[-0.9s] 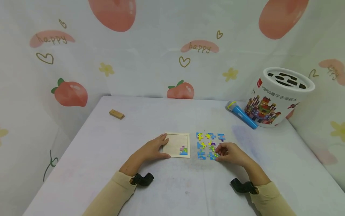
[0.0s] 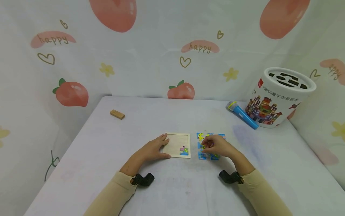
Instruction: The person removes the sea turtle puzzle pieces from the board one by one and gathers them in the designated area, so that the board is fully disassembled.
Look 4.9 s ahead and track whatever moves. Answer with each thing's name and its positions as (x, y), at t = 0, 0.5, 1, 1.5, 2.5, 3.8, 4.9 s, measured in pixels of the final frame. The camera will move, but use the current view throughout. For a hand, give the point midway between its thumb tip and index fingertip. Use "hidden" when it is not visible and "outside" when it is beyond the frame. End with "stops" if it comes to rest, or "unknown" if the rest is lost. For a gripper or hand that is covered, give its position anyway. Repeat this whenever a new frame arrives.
pink, green and blue puzzle piece: (184, 151) (184, 151) (184, 151) (184, 151) (184, 149) (218, 152) (227, 156)
right hand: (201, 150) (189, 148) (180, 148) (181, 151) (182, 146) (216, 150) (226, 153)

